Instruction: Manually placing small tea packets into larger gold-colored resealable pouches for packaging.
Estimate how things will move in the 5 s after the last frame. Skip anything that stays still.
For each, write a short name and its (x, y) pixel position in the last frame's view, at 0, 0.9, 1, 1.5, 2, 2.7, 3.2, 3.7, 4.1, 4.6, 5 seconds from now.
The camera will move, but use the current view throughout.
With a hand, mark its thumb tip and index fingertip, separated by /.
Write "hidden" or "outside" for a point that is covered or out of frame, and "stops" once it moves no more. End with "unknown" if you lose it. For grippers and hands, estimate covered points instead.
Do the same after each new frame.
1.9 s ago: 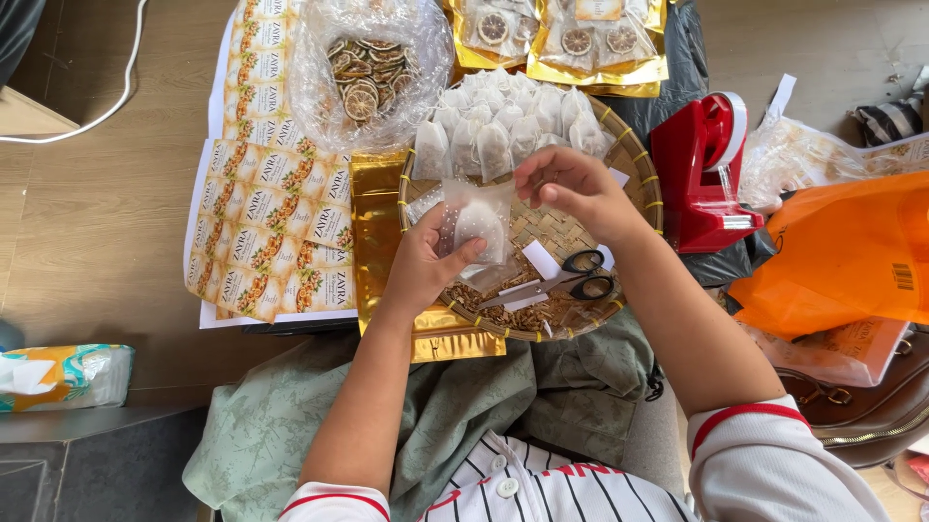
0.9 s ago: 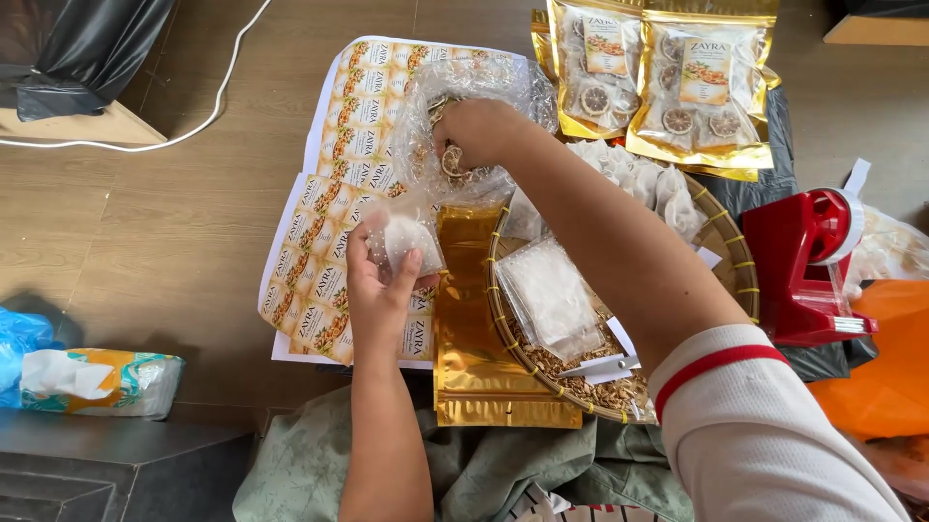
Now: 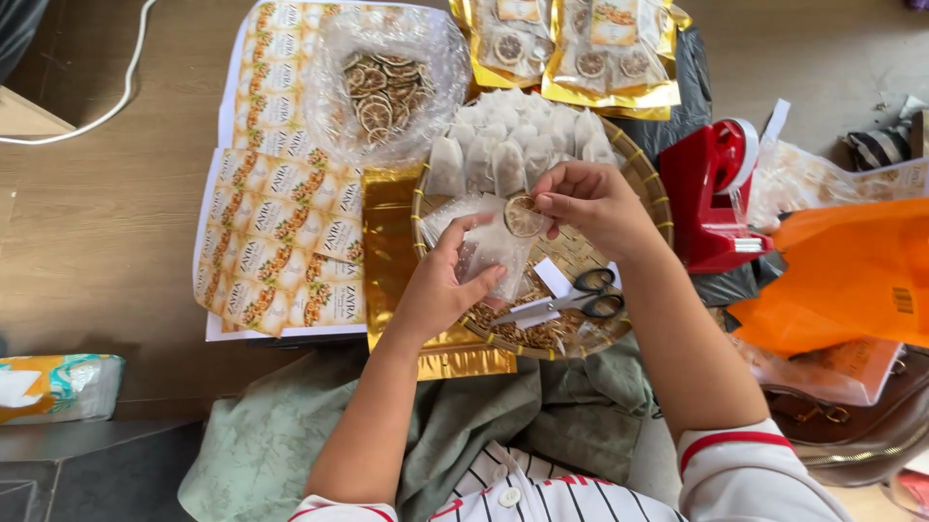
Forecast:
clear sachet with white tea bag: (493, 257) (508, 268) (511, 269) (510, 263) stops
dried citrus slice: (524, 216) (514, 255) (516, 258) (513, 263) (509, 269) stops
left hand: (503, 273)/(490, 219) (513, 292)/(514, 232) (513, 290)/(514, 230) (511, 287)/(510, 227) (511, 284)/(507, 225) (510, 280)/(506, 223) (505, 277)/(498, 222) (503, 275)/(498, 222) (501, 269)/(496, 219) (506, 271)/(497, 211) (506, 264)/(499, 207)
right hand: (537, 203)/(536, 194) (529, 241)/(526, 230) (529, 244)/(522, 234) (561, 227)/(519, 242) (532, 272)/(523, 256) (524, 271)/(522, 254) (524, 269)/(517, 254) (522, 271)/(516, 258) (522, 272)/(519, 251) (519, 274)/(524, 259) (519, 272)/(525, 259)

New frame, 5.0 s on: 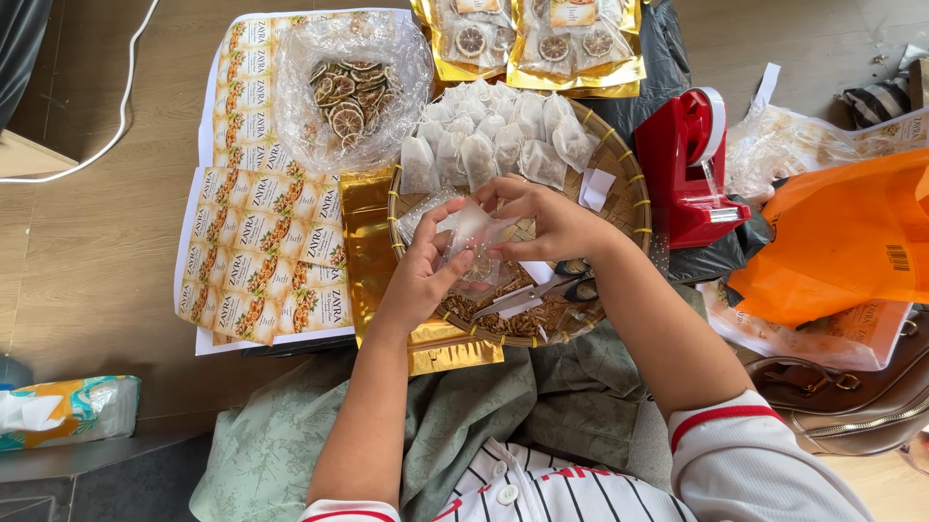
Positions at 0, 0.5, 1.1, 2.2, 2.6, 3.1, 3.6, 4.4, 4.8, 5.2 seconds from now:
clear sachet with white tea bag: (475, 248) (471, 245) (470, 243) (469, 249) (470, 252) (473, 251) (473, 233) (466, 224) (474, 232) (473, 235)
left hand: (473, 253)/(464, 198) (471, 250)/(460, 197) (466, 247)/(459, 207) (471, 252)/(461, 225) (476, 258)/(468, 235) (475, 257)/(465, 237) (480, 254)/(441, 208) (485, 242)/(464, 198) (492, 250)/(477, 204) (490, 243)/(487, 211)
right hand: (486, 260)/(494, 247) (480, 253)/(496, 240) (481, 234)/(484, 215) (485, 254)/(473, 228) (487, 271)/(480, 247) (486, 265)/(488, 250) (487, 230)/(482, 220) (481, 230)/(472, 194) (476, 231)/(471, 217) (474, 234)/(479, 227)

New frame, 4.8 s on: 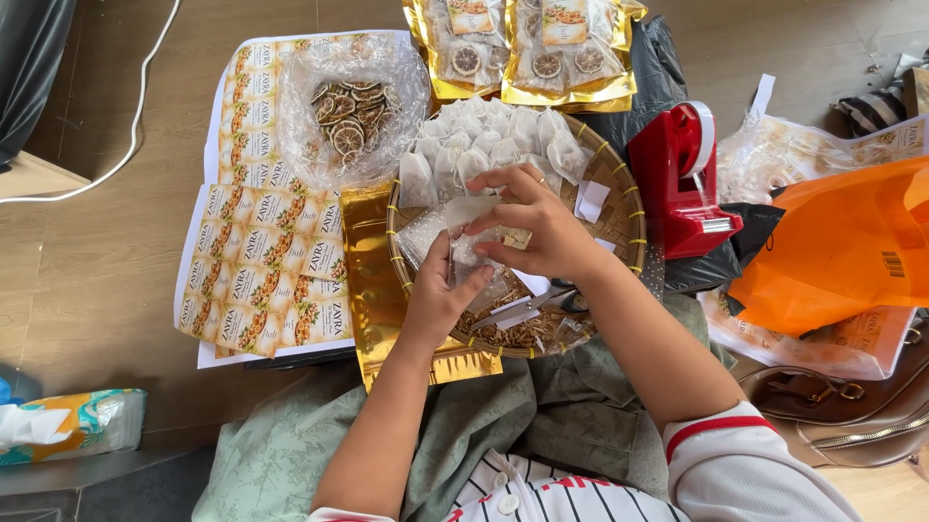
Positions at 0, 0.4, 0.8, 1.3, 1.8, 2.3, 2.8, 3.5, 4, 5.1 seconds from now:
left hand: (490, 266)/(475, 221) (488, 259)/(484, 227) (477, 251)/(480, 230) (471, 253)/(476, 233) (478, 253)/(486, 232) (473, 253)/(485, 239) (481, 249)/(485, 249) (462, 239)/(476, 248) (462, 243)/(473, 236) (453, 254)/(463, 224)
right hand: (473, 247)/(468, 233) (472, 250)/(476, 244) (473, 246)/(478, 240) (475, 239)/(477, 218) (477, 240)/(485, 238) (476, 240)/(484, 242) (478, 245)/(486, 248) (481, 244)/(490, 192) (482, 249)/(481, 226) (497, 238)/(480, 227)

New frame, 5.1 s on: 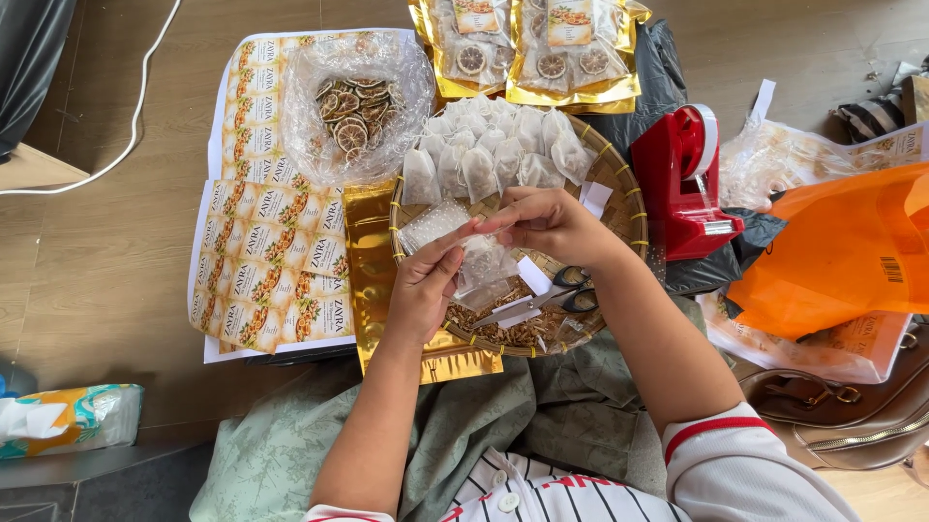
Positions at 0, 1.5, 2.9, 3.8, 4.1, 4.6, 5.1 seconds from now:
clear sachet with white tea bag: (482, 261) (485, 263) (486, 256) (498, 244) stops
left hand: (457, 252)/(468, 222) (457, 255)/(464, 257) (482, 259)/(471, 249) (481, 257)/(470, 245) (483, 259)/(472, 247) (479, 255)/(477, 242) (490, 266)/(483, 231)
right hand: (501, 236)/(484, 225) (505, 239)/(485, 254) (512, 218)/(512, 208) (516, 247)/(523, 233) (516, 249)/(521, 234) (513, 246)/(517, 234) (508, 251)/(511, 236)

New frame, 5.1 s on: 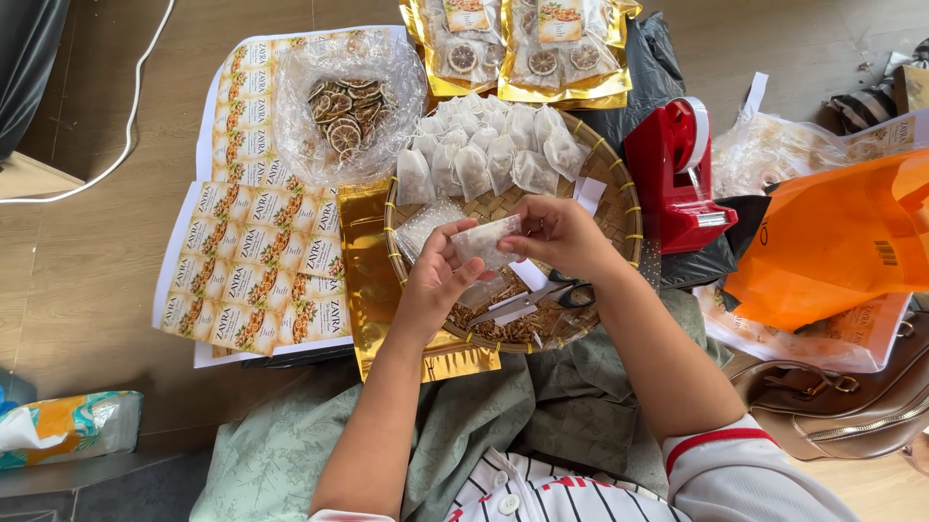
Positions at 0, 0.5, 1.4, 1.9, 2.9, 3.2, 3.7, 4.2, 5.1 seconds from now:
clear sachet with white tea bag: (488, 242) (489, 247) (488, 241) (481, 237) (460, 230) (469, 236) (470, 236) (475, 239) (522, 213)
dried citrus slice: hidden hidden hidden hidden (471, 232) (479, 241) (482, 242) (484, 241) (529, 212)
left hand: (484, 262)/(477, 228) (475, 251)/(480, 246) (453, 242)/(470, 240) (463, 241)/(465, 244) (471, 249)/(453, 217) (471, 253)/(466, 227) (472, 254)/(461, 234) (455, 241)/(461, 243) (404, 240)/(412, 228)
right hand: (503, 248)/(505, 233) (505, 244)/(506, 236) (506, 235)/(511, 232) (507, 229)/(511, 224) (495, 249)/(491, 247) (493, 248)/(496, 196) (499, 252)/(495, 195) (506, 235)/(499, 195) (550, 209)/(541, 190)

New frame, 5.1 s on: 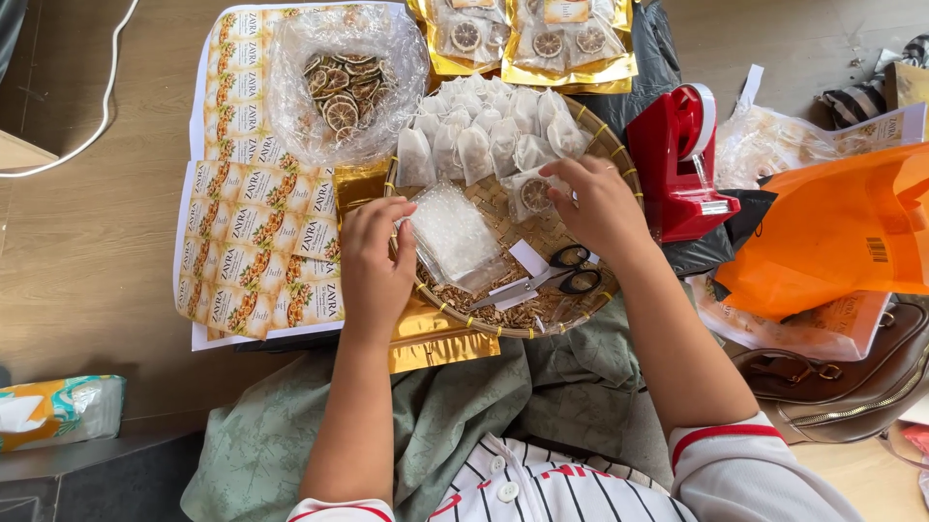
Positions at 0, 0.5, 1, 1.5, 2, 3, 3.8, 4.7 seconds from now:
empty clear dotted sachet: (451, 232) (451, 232) (451, 232) (448, 244) (461, 217) (463, 240) (481, 179) (467, 194)
left hand: (405, 222)/(413, 209) (384, 233)/(403, 228) (385, 234)/(404, 223) (416, 253)/(438, 242) (432, 254)/(439, 248) (445, 252)/(440, 245) (443, 256)/(437, 244) (430, 225)/(427, 227)
right hand: (552, 193)/(543, 175) (453, 227)/(419, 195) (451, 233)/(424, 201) (447, 236)/(444, 223) (479, 230)/(483, 221) (502, 278)/(499, 264) (477, 181)/(471, 138) (471, 205)/(466, 166)

